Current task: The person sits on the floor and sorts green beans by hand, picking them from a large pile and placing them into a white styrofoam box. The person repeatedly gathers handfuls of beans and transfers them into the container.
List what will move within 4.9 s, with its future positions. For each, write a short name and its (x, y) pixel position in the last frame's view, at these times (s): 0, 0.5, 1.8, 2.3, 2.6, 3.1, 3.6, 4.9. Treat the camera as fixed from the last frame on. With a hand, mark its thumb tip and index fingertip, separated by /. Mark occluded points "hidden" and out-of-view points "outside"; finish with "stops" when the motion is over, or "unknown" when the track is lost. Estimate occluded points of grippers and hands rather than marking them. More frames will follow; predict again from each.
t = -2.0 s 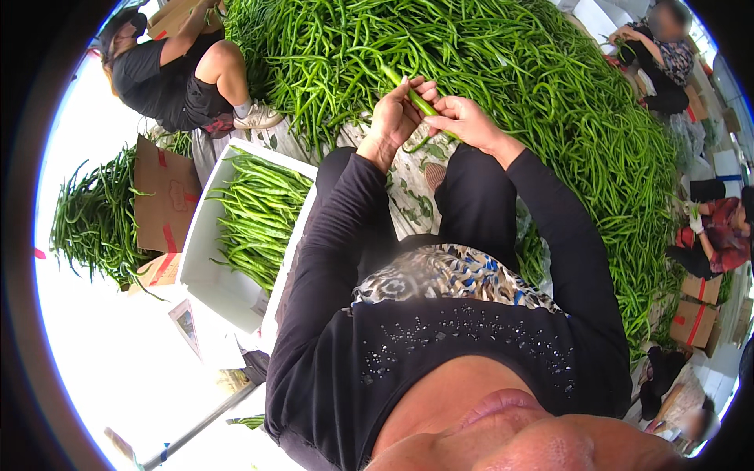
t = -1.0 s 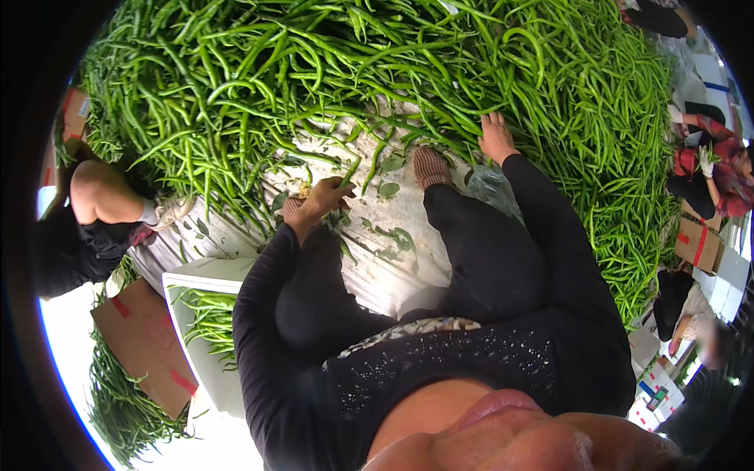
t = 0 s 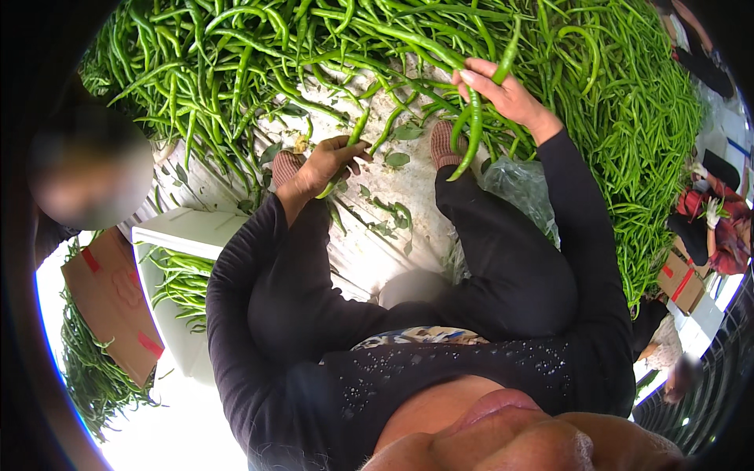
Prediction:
bunch of long green peppers: (348, 150) (329, 149) (338, 144) (310, 147) (333, 163) (343, 147) (321, 139) (335, 149)
few long green peppers: (477, 92) (405, 135) hidden hidden hidden hidden hidden hidden
long green pepper: hidden hidden hidden hidden hidden (394, 128) (360, 114) hidden
left hand: (361, 145)/(366, 148) (336, 124)/(344, 127) (357, 138)/(358, 127) (304, 117)/(319, 121) (343, 150)/(346, 156) (358, 139)/(370, 129) (319, 113)/(341, 103) (360, 152)/(366, 135)
right hand: (464, 79)/(454, 87) (382, 130)/(385, 142) (403, 117)/(404, 108) (442, 121)/(444, 113) (389, 129)/(390, 130) (417, 29)/(405, 33) (426, 103)/(427, 103) (388, 126)/(377, 134)

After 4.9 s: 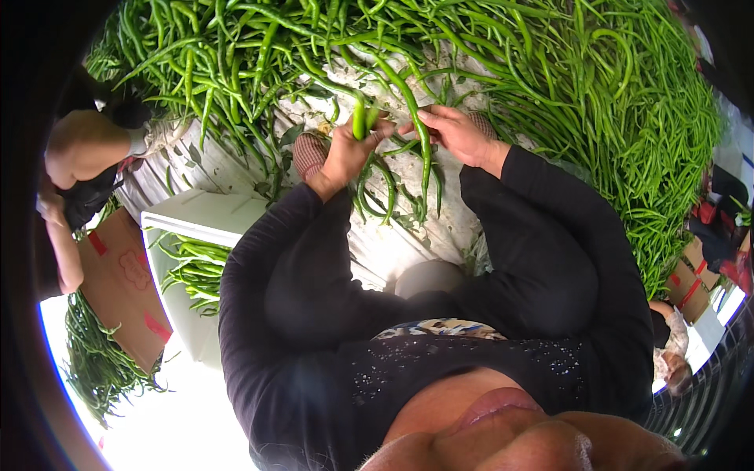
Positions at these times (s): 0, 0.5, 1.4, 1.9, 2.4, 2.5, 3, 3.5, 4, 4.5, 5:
bunch of long green peppers: (364, 135) (410, 179) (372, 161) (366, 161) (362, 118) (346, 120) (352, 144) (350, 156) stops
handful of green peppers: hidden hidden hidden hidden hidden hidden hidden hidden (511, 116) (511, 110) (476, 78)
left hand: (391, 139)/(398, 123) (425, 179)/(431, 162) (384, 126)/(393, 138) (382, 132)/(384, 139) (390, 95)/(387, 97) (360, 86)/(361, 89) (352, 111)/(365, 108) (362, 132)/(362, 136) (368, 140)/(369, 138) (366, 141)/(367, 139) (361, 133)/(362, 134)
right hand: (421, 115)/(409, 122) (473, 85)/(472, 79) (446, 132)/(428, 124) (501, 112)/(490, 101) (432, 99)/(420, 84) (453, 84)/(456, 72) (409, 209)/(397, 201) (420, 159)/(421, 153) (503, 145)/(514, 115) (502, 122)/(513, 109) (486, 62)/(475, 56)

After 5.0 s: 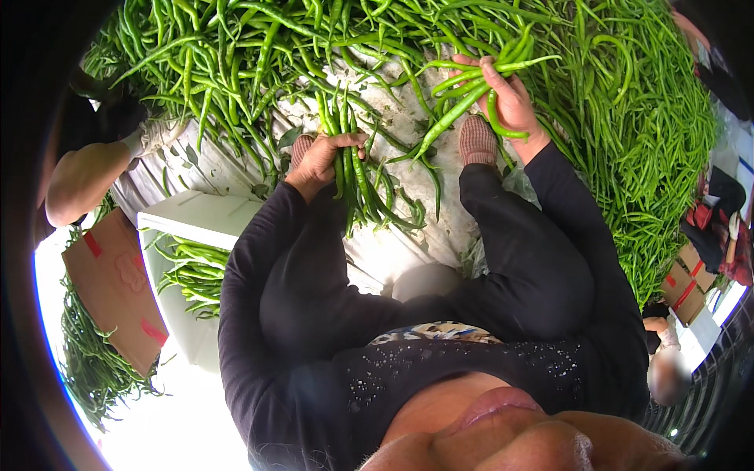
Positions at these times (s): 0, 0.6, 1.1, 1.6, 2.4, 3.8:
bunch of long green peppers: (350, 159) (346, 160) (349, 161) (348, 163) (374, 160) (361, 150)
handful of green peppers: (483, 85) (487, 110) (488, 112) (488, 112) hidden hidden
long green pepper: hidden hidden (460, 131) (450, 123) (381, 159) hidden
left hand: (361, 136)/(362, 137) (357, 138)/(363, 135) (358, 140)/(363, 137) (360, 141)/(365, 139) (381, 144)/(392, 137) (376, 148)/(385, 126)
right hand: (489, 67)/(478, 60) (509, 101)/(504, 104) (489, 130)/(484, 118) (477, 128)/(465, 118) (420, 147)/(408, 134) (403, 64)/(408, 44)

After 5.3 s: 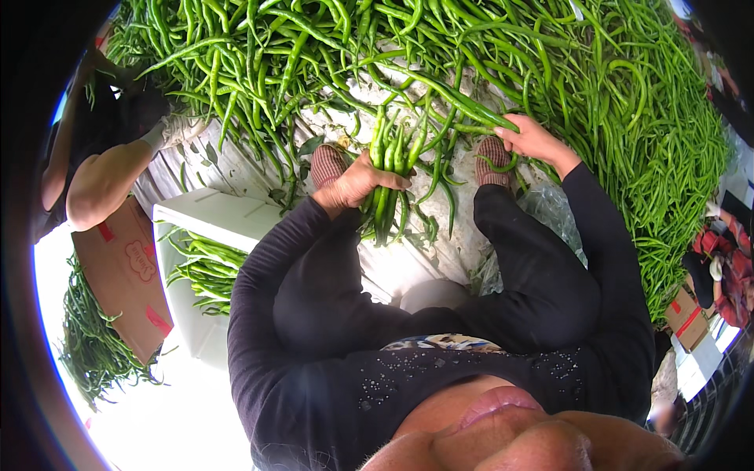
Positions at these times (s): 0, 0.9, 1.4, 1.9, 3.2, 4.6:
bunch of long green peppers: (390, 171) (403, 194) (368, 191) (209, 179) (249, 427) (235, 315)
thick green pepper: (465, 104) (457, 154) (485, 121) (591, 226) hidden hidden
left hand: (404, 188)/(408, 166) (412, 221)/(434, 201) (377, 213)/(398, 183) (150, 210)/(146, 182) (239, 446)/(227, 443) (263, 331)/(261, 326)
right hand: (496, 134)/(497, 132) (471, 174)/(461, 172) (496, 150)/(477, 150) (594, 248)/(585, 241) (291, 450)/(282, 432) (430, 315)/(410, 289)

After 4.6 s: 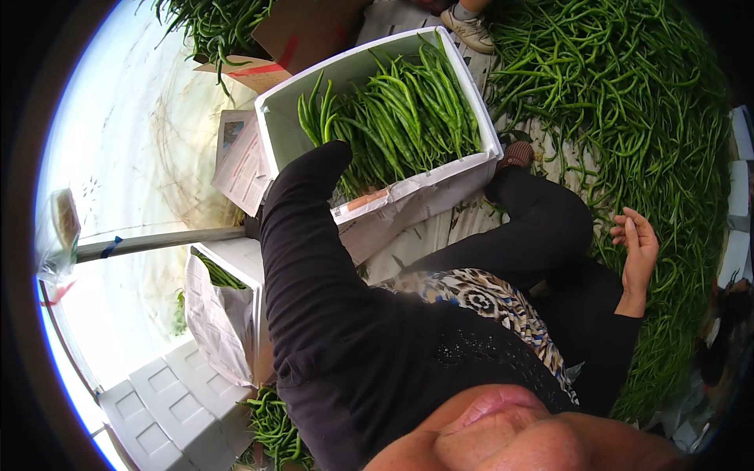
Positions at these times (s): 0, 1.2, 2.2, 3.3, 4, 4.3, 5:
bunch of long green peppers: (330, 135) (337, 151) (336, 143) hidden hidden hidden hidden
small bunch of green peppers: hidden hidden hidden (560, 188) (569, 192) (580, 173) (549, 166)
long green pepper: hidden hidden hidden hidden (623, 201) (658, 205) (643, 213)
left hand: (331, 171)/(331, 168) (331, 154)/(319, 138) (339, 153)/(320, 145) (572, 188)/(564, 196) (580, 180)/(580, 188) (588, 149)/(592, 164) (534, 192)/(547, 197)
right hand: (632, 220)/(627, 209) (616, 242)/(610, 234) (599, 223)/(600, 225) (559, 222)/(572, 209) (602, 226)/(608, 217) (625, 219)/(630, 212) (632, 213)/(626, 207)

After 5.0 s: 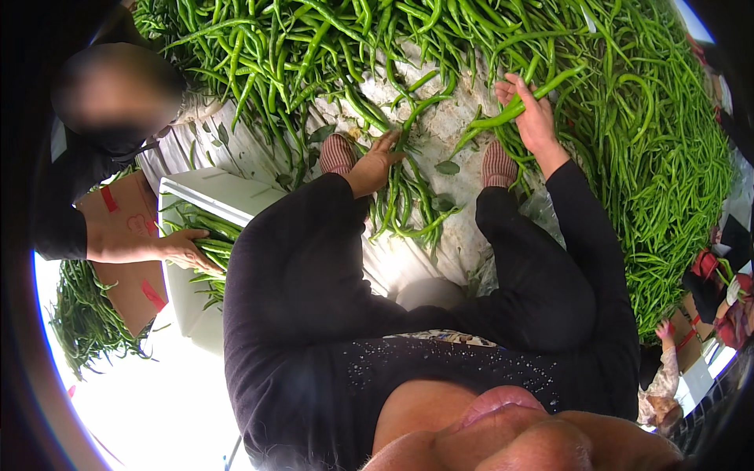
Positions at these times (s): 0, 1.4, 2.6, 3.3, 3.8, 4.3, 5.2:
small bunch of green peppers: (377, 124) (406, 138) (361, 132) (369, 139) (354, 126) (344, 129) (353, 152)
long green pepper: (518, 108) (455, 155) (410, 198) (410, 198) (410, 198) hidden hidden
curved green pepper: hidden hidden (401, 145) (407, 164) hidden hidden hidden
left hand: (389, 168)/(407, 156) (402, 165)/(408, 153) (371, 151)/(374, 147) (375, 156)/(377, 138) (371, 146)/(366, 141) (367, 144)/(359, 136) (372, 168)/(372, 152)
right hand: (521, 80)/(507, 76) (441, 155)/(438, 157) (420, 159)/(415, 152) (414, 164)/(402, 170) (384, 109)/(388, 102) (396, 187)/(398, 176) (495, 33)/(496, 23)

